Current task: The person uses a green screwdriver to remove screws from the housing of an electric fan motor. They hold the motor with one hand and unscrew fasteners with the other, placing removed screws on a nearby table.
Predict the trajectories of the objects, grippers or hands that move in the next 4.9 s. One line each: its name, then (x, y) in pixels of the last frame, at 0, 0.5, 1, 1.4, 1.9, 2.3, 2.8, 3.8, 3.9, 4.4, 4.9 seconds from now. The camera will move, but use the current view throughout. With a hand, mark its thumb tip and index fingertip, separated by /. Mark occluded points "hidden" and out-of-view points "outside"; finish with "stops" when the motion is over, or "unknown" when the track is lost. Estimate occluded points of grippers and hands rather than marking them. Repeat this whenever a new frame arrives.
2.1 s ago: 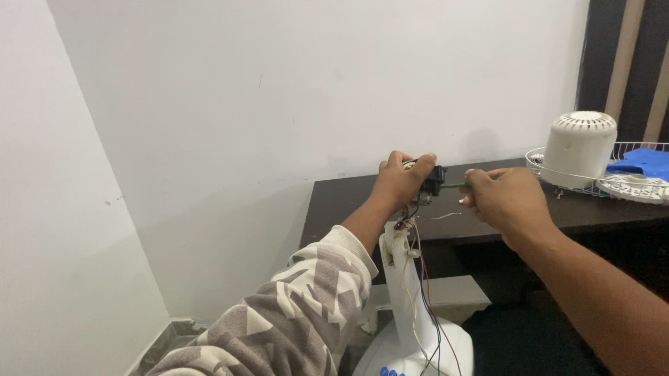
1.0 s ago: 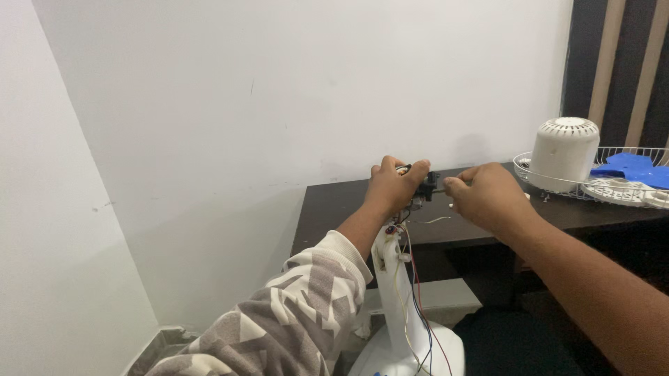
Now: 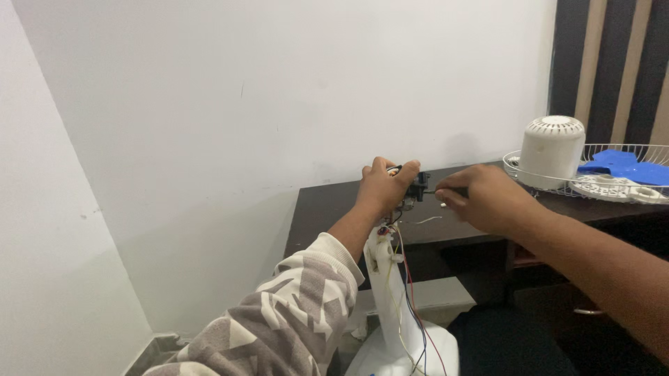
left hand: (417, 165)/(389, 169) (414, 162)/(390, 168) (413, 162)/(390, 169) (414, 162)/(389, 168) (413, 164)/(388, 168) (414, 163)/(390, 169) (412, 161)/(389, 168) (412, 164)/(388, 170) (411, 164)/(387, 169) (406, 162)/(388, 169) (392, 167)/(385, 169)
right hand: (439, 197)/(443, 199) (438, 193)/(444, 195) (436, 190)/(440, 196) (438, 196)/(438, 197) (441, 201)/(433, 194) (454, 177)/(438, 195) (447, 183)/(442, 206) (446, 205)/(452, 202) (443, 204)/(452, 203) (439, 190)/(447, 191) (435, 194)/(438, 192)

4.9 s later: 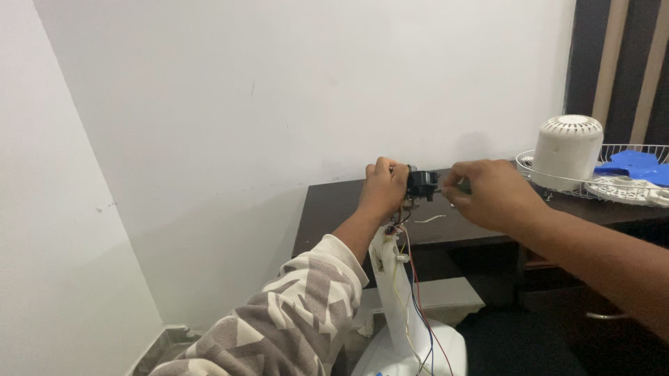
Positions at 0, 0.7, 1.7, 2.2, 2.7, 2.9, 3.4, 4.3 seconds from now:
green screwdriver: (460, 189) (468, 189) (463, 204) (462, 202) (467, 204) (468, 205) (470, 200) (474, 197)
left hand: (402, 165)/(395, 167) (396, 161)/(391, 170) (421, 172)/(404, 167) (416, 175)/(403, 167) (419, 174)/(403, 166) (421, 177)/(403, 166) (427, 211)/(400, 165) (430, 205)/(394, 165)
right hand: (445, 193)/(449, 191) (454, 181)/(457, 188) (469, 197)/(463, 205) (471, 196)/(466, 204) (476, 196)/(470, 205) (478, 198)/(473, 207) (477, 190)/(476, 200) (476, 184)/(479, 200)

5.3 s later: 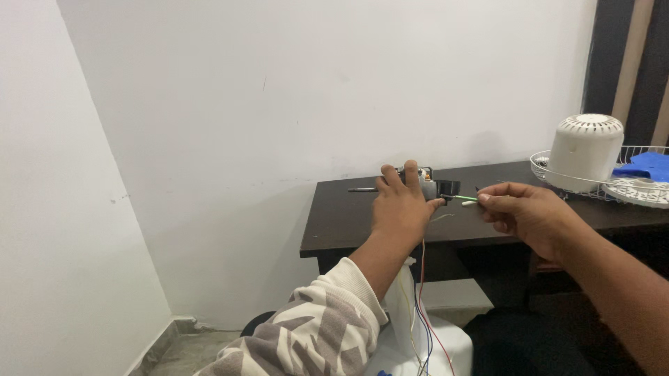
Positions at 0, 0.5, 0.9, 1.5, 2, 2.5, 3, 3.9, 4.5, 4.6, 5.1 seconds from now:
green screwdriver: (478, 200) (480, 195) (478, 194) (481, 194) (466, 219) (445, 212) hidden hidden hidden hidden (458, 215)
fan motor on white stand: (421, 186) (421, 185) (419, 182) (415, 184) (410, 182) (413, 177) (411, 178) (414, 190) stops
left hand: (444, 202)/(407, 164) (442, 200)/(405, 164) (443, 196)/(405, 160) (438, 196)/(401, 163) (434, 197)/(424, 169) (434, 202)/(426, 166) (444, 205)/(427, 173) (446, 176)/(426, 177) (442, 184)/(433, 177) (439, 185)/(433, 181) (435, 187)/(431, 183)
right hand: (483, 195)/(479, 201) (482, 187)/(484, 194) (478, 182)/(479, 197) (483, 184)/(485, 194) (455, 224)/(449, 221) (449, 182)/(446, 195) (437, 187)/(439, 196) (444, 195)/(445, 194) (436, 201)/(441, 195) (437, 201)/(444, 199) (462, 220)/(472, 218)

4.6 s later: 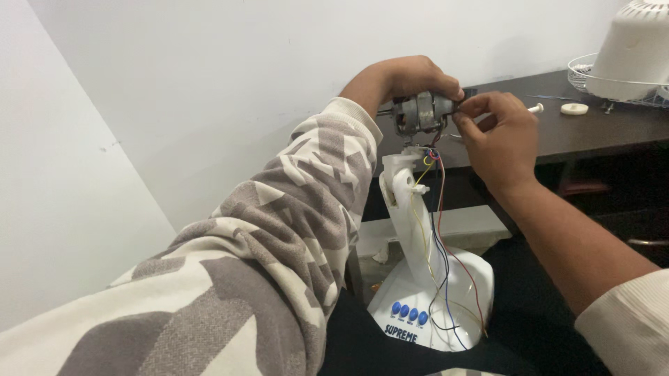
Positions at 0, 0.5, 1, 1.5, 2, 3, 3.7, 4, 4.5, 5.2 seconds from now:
green screwdriver: hidden (477, 140) (550, 80) (511, 99) (512, 99) (506, 101) (512, 107) (503, 104) (500, 103) (505, 137)
small metal screw: hidden hidden hidden hidden hidden (448, 107) (461, 109) stops
left hand: (460, 97)/(451, 98) (455, 101)/(448, 101) (440, 95)/(455, 88) (442, 93)/(458, 86) (439, 94)/(455, 85) (443, 95)/(456, 89) (453, 99)/(452, 98) (455, 99)/(448, 99) stops
right hand: (458, 116)/(466, 113) (482, 143)/(494, 141) (552, 76)/(557, 90) (517, 89)/(516, 113) (521, 93)/(520, 114) (513, 97)/(512, 105) (516, 90)/(503, 125) (511, 106)/(506, 111) (507, 107)/(504, 114) (494, 119)/(504, 122)

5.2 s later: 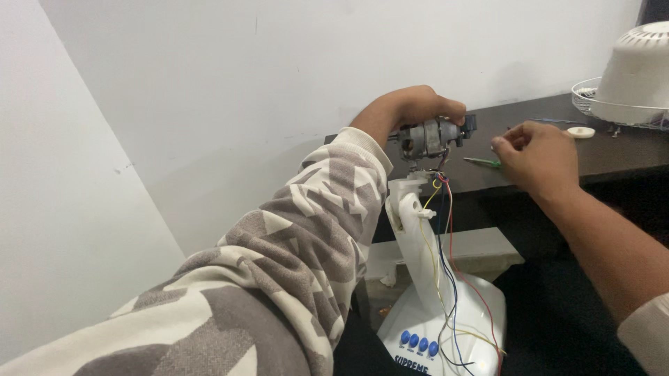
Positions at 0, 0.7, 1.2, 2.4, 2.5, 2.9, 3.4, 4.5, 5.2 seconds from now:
left hand: (458, 122)/(448, 124) (459, 120)/(447, 126) (457, 122)/(443, 126) (457, 120)/(446, 124) (458, 122)/(445, 125) (458, 121)/(447, 125) (458, 120)/(448, 121) (441, 117)/(452, 108) (450, 112)/(461, 106)
right hand: (494, 143)/(504, 145) (462, 123)/(463, 135) (462, 128)/(458, 140) (467, 134)/(460, 142) (467, 135)/(461, 143) (467, 133)/(462, 142) (529, 121)/(529, 122) (620, 150)/(620, 153) (495, 119)/(479, 112)

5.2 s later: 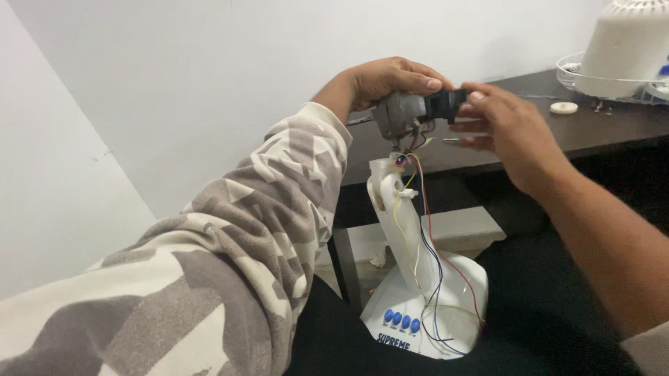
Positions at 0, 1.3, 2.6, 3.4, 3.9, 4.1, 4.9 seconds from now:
green screwdriver: (466, 140) (462, 135) (442, 95) (439, 86) (434, 76) (435, 71) (420, 85)
fan motor on white stand: (405, 112) (392, 99) stops
left hand: (437, 90)/(449, 84) (383, 108)/(387, 68) (402, 111)/(394, 73) (402, 113)/(400, 73) (405, 110)/(406, 79) stops
right hand: (482, 96)/(467, 89) (470, 144)/(481, 139) (446, 102)/(456, 105) (438, 93)/(453, 101) (437, 96)/(449, 97) (439, 92)/(448, 88) (429, 100)/(445, 97)

